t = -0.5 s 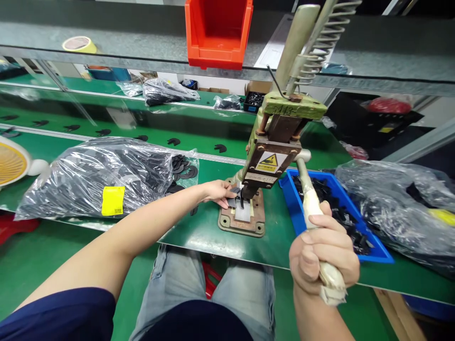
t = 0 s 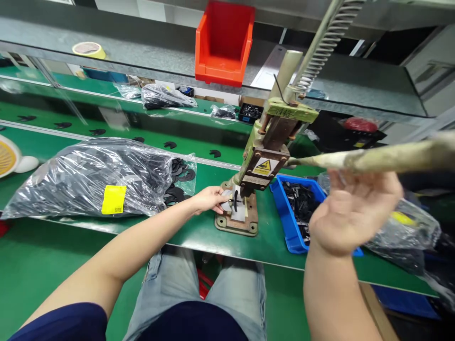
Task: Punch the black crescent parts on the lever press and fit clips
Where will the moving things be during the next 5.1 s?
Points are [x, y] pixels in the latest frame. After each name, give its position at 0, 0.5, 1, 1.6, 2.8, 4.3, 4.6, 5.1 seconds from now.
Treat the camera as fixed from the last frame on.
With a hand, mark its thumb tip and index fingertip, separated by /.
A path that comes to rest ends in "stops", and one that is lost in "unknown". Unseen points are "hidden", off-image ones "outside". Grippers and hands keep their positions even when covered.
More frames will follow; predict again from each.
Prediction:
tape-wrapped press lever: [370, 159] [382, 169] stops
black crescent pair with clip: [230, 200] [233, 224] [235, 230] [243, 243] hidden hidden hidden hidden
small black clip: hidden hidden hidden hidden hidden [246, 257] [244, 258] [230, 202]
left hand: [235, 197]/[223, 198] [239, 224]/[226, 222] [237, 223]/[227, 217] [247, 236]/[235, 233] [220, 224]/[214, 229] [241, 263]/[246, 255] [240, 264]/[246, 255] [226, 206]/[227, 205]
right hand: [330, 197]/[364, 172] [235, 227]/[233, 224] [240, 235]/[238, 232] [248, 246]/[246, 241] [301, 183]/[305, 178] [251, 262]/[248, 254] [249, 261]/[245, 254] [316, 215]/[325, 192]

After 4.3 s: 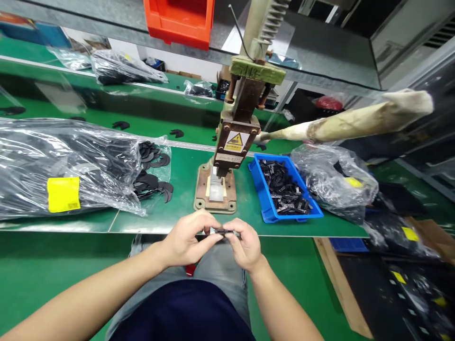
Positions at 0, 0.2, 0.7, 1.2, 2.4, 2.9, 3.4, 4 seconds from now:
tape-wrapped press lever: [345, 123] [345, 123] [345, 123] [286, 173] [270, 176] [272, 179] stops
small black clip: [222, 231] [220, 232] [207, 182] [216, 180] hidden hidden hidden hidden
black crescent part: hidden hidden hidden hidden [171, 157] [189, 161] [211, 173] [214, 174]
left hand: [217, 237]/[221, 230] [217, 239]/[221, 230] [202, 186]/[204, 186] [210, 182]/[215, 184] [175, 163]/[166, 153] [196, 166]/[189, 168] [215, 177]/[206, 173] [220, 180]/[209, 177]
right hand: [228, 235]/[224, 228] [226, 234]/[222, 228] [283, 183]/[292, 159] [286, 189]/[287, 201] [262, 208]/[264, 216] stops

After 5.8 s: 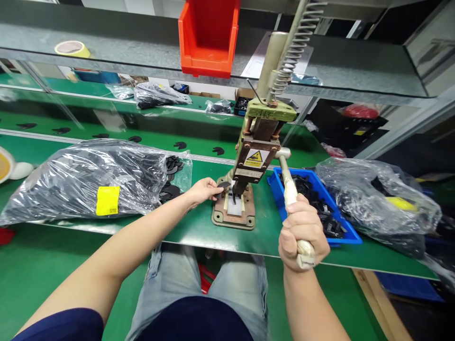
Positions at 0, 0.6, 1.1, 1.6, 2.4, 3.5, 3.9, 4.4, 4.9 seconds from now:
tape-wrapped press lever: [291, 196] [291, 194] [290, 195] [365, 149] stops
black crescent part: [234, 195] [234, 195] [234, 195] [228, 198] [234, 225] [237, 231] [236, 237] [284, 186] hidden
black crescent part: [223, 187] [226, 188] [226, 191] [218, 197] [224, 219] [230, 237] [231, 244] [282, 189] hidden
left hand: [227, 189]/[217, 189] [231, 193]/[223, 192] [232, 194]/[226, 194] [226, 196]/[216, 198] [233, 218]/[223, 217] [240, 222]/[222, 229] [244, 236]/[237, 238] [218, 224]/[212, 231] [219, 227]/[213, 233]
right hand: [282, 228]/[287, 236] [285, 228]/[286, 236] [284, 228]/[287, 236] [285, 186]/[302, 172] [235, 228]/[233, 222] [239, 238]/[236, 232] [246, 243]/[243, 238] [290, 180]/[290, 184] unknown

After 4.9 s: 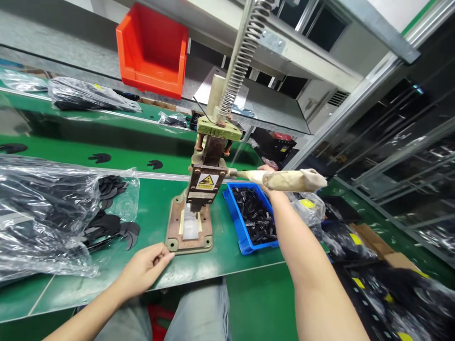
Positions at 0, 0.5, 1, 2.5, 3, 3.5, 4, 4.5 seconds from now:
tape-wrapped press lever: [282, 179] [282, 179] [282, 179] [282, 179] [282, 179] [259, 203] [238, 212] [237, 211]
small black clip: hidden hidden hidden [198, 268] [182, 226] [189, 214] hidden hidden
left hand: [172, 255]/[166, 263] [173, 260]/[167, 267] [174, 262]/[168, 268] [192, 275]/[192, 269] [180, 227]/[177, 225] [185, 216]/[189, 218] [148, 209]/[154, 205] [130, 228]/[140, 218]

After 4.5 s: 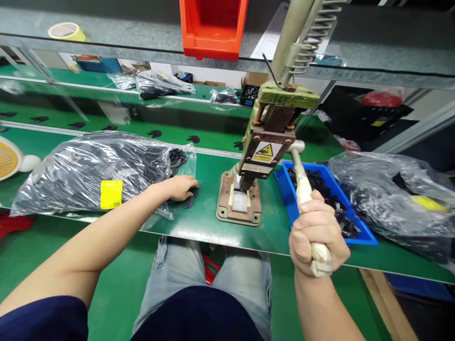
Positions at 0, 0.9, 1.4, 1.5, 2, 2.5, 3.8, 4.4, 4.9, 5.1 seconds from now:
black crescent part: [191, 196] [222, 184] [235, 186] [235, 186] [238, 185] [238, 187] [240, 192] stops
black crescent part: hidden hidden hidden hidden hidden hidden [208, 191] [225, 183] [232, 184] [232, 185]
left hand: [192, 194]/[198, 188] [222, 186]/[221, 186] [239, 192]/[230, 188] [241, 191]/[231, 189] [244, 191]/[237, 191] [243, 190]/[238, 191] [207, 198]/[205, 193] [231, 186]/[223, 184] [237, 188]/[229, 188] [237, 188]/[228, 189]

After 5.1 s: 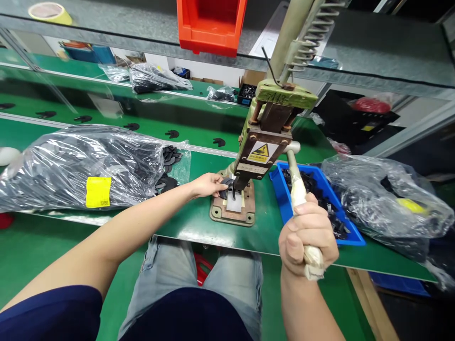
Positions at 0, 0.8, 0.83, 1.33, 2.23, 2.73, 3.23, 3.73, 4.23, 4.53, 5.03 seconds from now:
tape-wrapped press lever: [299, 195] [416, 126] [419, 137] [426, 145] stops
black crescent part: [234, 191] [232, 190] [230, 189] [232, 228] [233, 233] [250, 236] hidden hidden hidden hidden hidden
black crescent part: [227, 184] [223, 188] [222, 188] [221, 219] [226, 234] [241, 236] hidden hidden hidden hidden hidden
small black clip: hidden hidden hidden hidden hidden hidden hidden hidden hidden [315, 203] [250, 231]
left hand: [231, 187]/[222, 187] [231, 188]/[221, 189] [230, 189]/[220, 190] [231, 224]/[217, 222] [234, 222]/[216, 228] [238, 228]/[230, 231] [218, 219]/[212, 225] [218, 219]/[212, 226] [219, 223]/[213, 227] [216, 221]/[211, 224] [239, 236]/[248, 229]
right hand: [289, 232]/[293, 241] [376, 168]/[442, 125] [369, 168]/[425, 131] [224, 224]/[226, 221] [233, 235]/[231, 231] [257, 233]/[252, 231] [311, 147]/[319, 142] [316, 178]/[320, 174] [297, 208]/[301, 203] [310, 201]/[311, 200] [252, 229]/[244, 231]

